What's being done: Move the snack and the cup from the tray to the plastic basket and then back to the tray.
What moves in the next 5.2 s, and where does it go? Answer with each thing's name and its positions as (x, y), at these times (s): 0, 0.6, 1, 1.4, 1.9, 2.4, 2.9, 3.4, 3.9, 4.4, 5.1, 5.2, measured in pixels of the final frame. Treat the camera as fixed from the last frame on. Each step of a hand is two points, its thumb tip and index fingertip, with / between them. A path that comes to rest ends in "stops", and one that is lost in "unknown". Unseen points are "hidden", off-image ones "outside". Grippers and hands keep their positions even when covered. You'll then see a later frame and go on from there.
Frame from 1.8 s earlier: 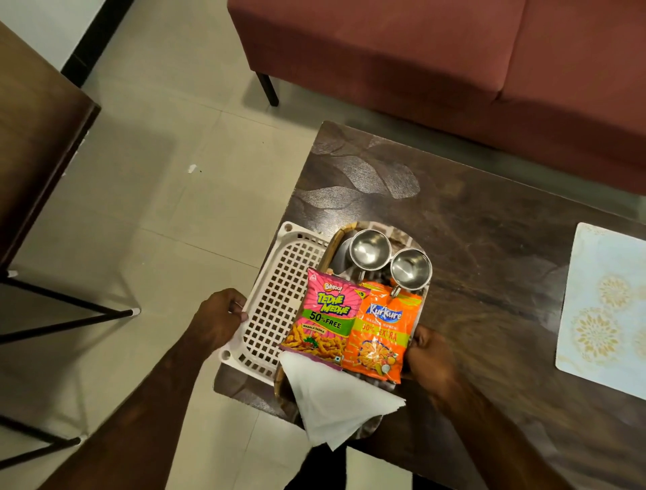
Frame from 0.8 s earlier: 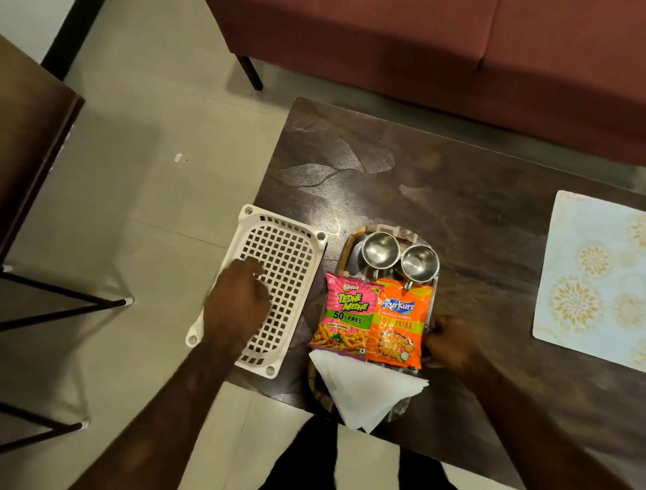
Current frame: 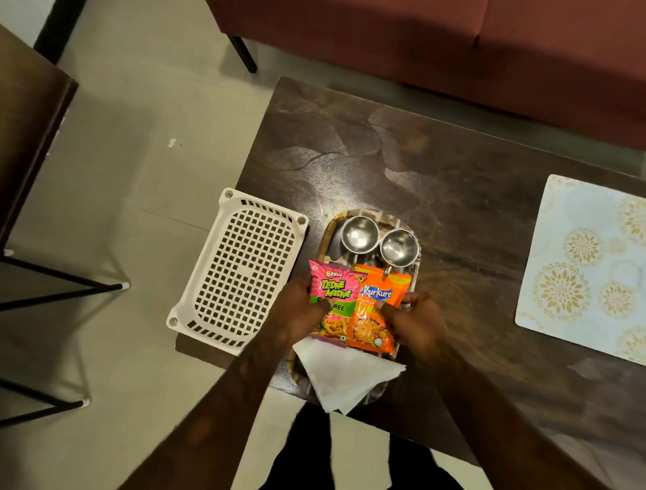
pink Tedhe Medhe snack packet: (334, 301) (297, 299) (205, 291) stops
orange Kurkure snack packet: (376, 309) (388, 331) (277, 299) (261, 287) stops
small steel cup: (360, 234) (360, 234) (360, 234) (360, 234) (362, 235) (260, 218) (229, 226) stops
small steel cup: (399, 249) (399, 249) (399, 249) (399, 249) (397, 248) (338, 245) (271, 231) stops
folded white paper napkins: (342, 374) (342, 374) (342, 374) (342, 374) (342, 374) (342, 374) (342, 374) (342, 374) (336, 371) (347, 379) (372, 404) (376, 410)
left hand: (330, 301)/(325, 284) (283, 283)/(285, 282) (197, 273)/(189, 280) (227, 277)/(213, 252) (366, 260)/(361, 212) (280, 239)/(256, 199) (242, 245)/(227, 207) (251, 303)/(249, 301) (332, 399)/(326, 399) (302, 343)/(295, 321) (329, 338)/(343, 342) (334, 340)/(341, 341)
right hand: (378, 303)/(394, 302) (405, 312)/(400, 314) (297, 307)/(293, 301) (337, 296)/(340, 286) (379, 270)/(418, 229) (316, 265)/(344, 222) (268, 252)/(277, 208) (338, 281)/(331, 264) (340, 367)/(345, 352) (344, 365)/(345, 362) (342, 355)/(339, 355) (343, 355)/(340, 353)

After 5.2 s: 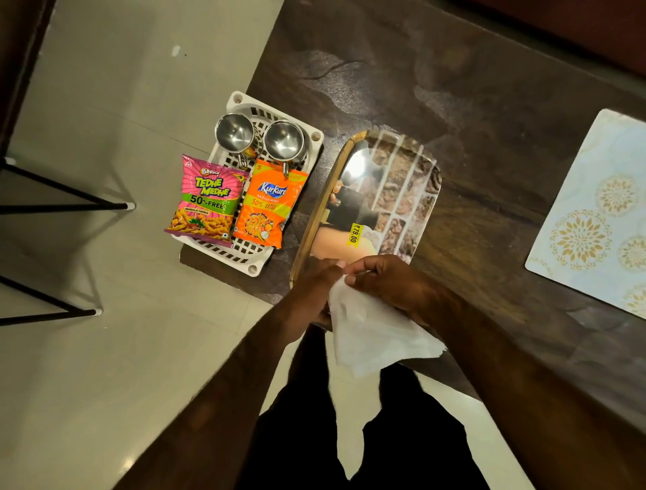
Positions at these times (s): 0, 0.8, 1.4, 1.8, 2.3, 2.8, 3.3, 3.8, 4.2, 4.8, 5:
small steel cup: (234, 133) (234, 133) (234, 133) (234, 133) (234, 133) (234, 133) (236, 132) (260, 120) (375, 150) stops
small steel cup: (284, 141) (284, 141) (284, 141) (284, 141) (284, 141) (284, 141) (283, 140) (310, 132) (415, 168) (420, 173) (421, 173)
folded white paper napkins: (373, 331) (366, 317) (368, 297) (343, 301) stops
left hand: (340, 262)/(346, 266) (342, 286)/(344, 259) (358, 284)/(349, 268) (332, 307)/(317, 287) (331, 303)/(313, 291) (302, 263)/(286, 259) (254, 157)/(225, 115) (276, 146)/(254, 97) (380, 178)/(378, 129) (378, 181)/(378, 129) (379, 186)/(378, 121)
right hand: (346, 278)/(344, 278) (351, 291)/(353, 281) (356, 306)/(348, 269) (368, 296)/(355, 278) (361, 286)/(347, 274) (345, 253)/(339, 235) (272, 162)/(295, 113) (288, 149)/(319, 115) (398, 182)/(430, 151) (403, 188)/(439, 155) (401, 190)/(440, 155)

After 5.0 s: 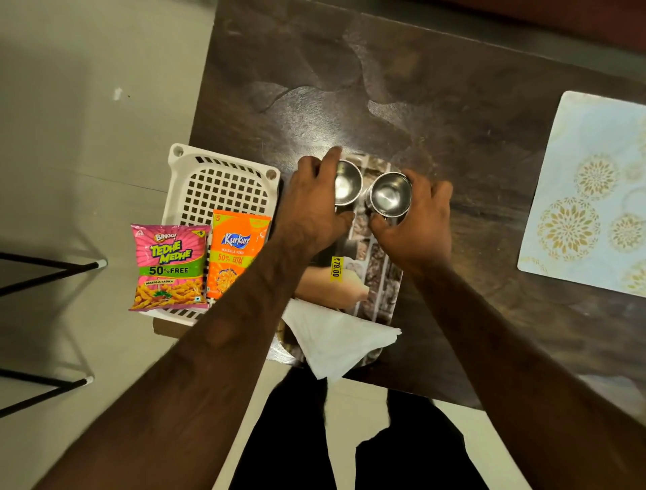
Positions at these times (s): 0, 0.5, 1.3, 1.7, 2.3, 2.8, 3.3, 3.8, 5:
pink Tedhe Medhe snack packet: (170, 268) (170, 268) (170, 268) (170, 268) (170, 268) (181, 258) (181, 266) (294, 265) (311, 253)
orange Kurkure snack packet: (236, 255) (236, 255) (243, 258) (293, 273) (380, 267) (379, 263) (379, 263) (375, 265) (372, 262)
left hand: (350, 216)/(335, 148) (267, 247)/(251, 207) (229, 279)/(233, 261) (290, 242)/(281, 232) (360, 279)/(348, 246) (185, 260)/(162, 239) (186, 276)/(163, 275) (296, 280)/(277, 255) (227, 310)/(216, 272)
right hand: (373, 217)/(407, 172) (388, 222)/(413, 180) (240, 265)/(243, 265) (312, 283)/(301, 270) (396, 267)/(406, 258) (383, 280)/(383, 283) (333, 294)/(326, 299) (362, 297)/(370, 258) (365, 286)/(359, 262)

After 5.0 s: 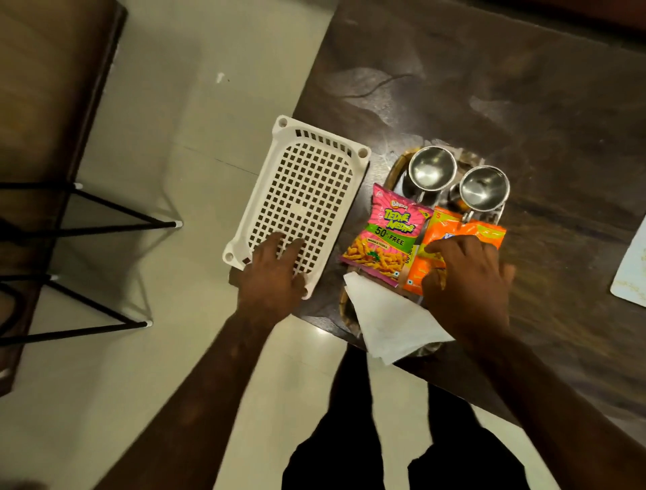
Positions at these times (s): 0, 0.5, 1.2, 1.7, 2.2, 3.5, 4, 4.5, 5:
white plastic basket: (300, 207) (306, 214) (296, 223) stops
printed serving tray: (421, 248) (421, 248) (421, 248) (419, 250) (424, 259) outside outside outside outside
pink Tedhe Medhe snack packet: (389, 235) (389, 235) (389, 235) (387, 235) (396, 238) outside outside outside outside
orange Kurkure snack packet: (451, 253) (452, 252) (453, 256) (456, 255) (462, 266) outside outside outside outside
small steel cup: (432, 169) (432, 169) (432, 169) (432, 170) (452, 176) outside outside outside outside
small steel cup: (483, 189) (483, 189) (483, 189) (483, 195) (499, 207) outside outside outside outside
folded white paper napkins: (392, 320) (392, 320) (392, 320) (392, 323) (389, 327) outside outside outside outside
left hand: (300, 273)/(295, 238) (316, 275)/(314, 242) (316, 304)/(308, 299) (349, 315)/(363, 321) (344, 310)/(354, 308) outside outside outside outside
right hand: (440, 276)/(437, 252) (441, 279)/(437, 256) (472, 211)/(465, 192) (441, 128)/(441, 154) (469, 135)/(461, 166) outside outside outside outside

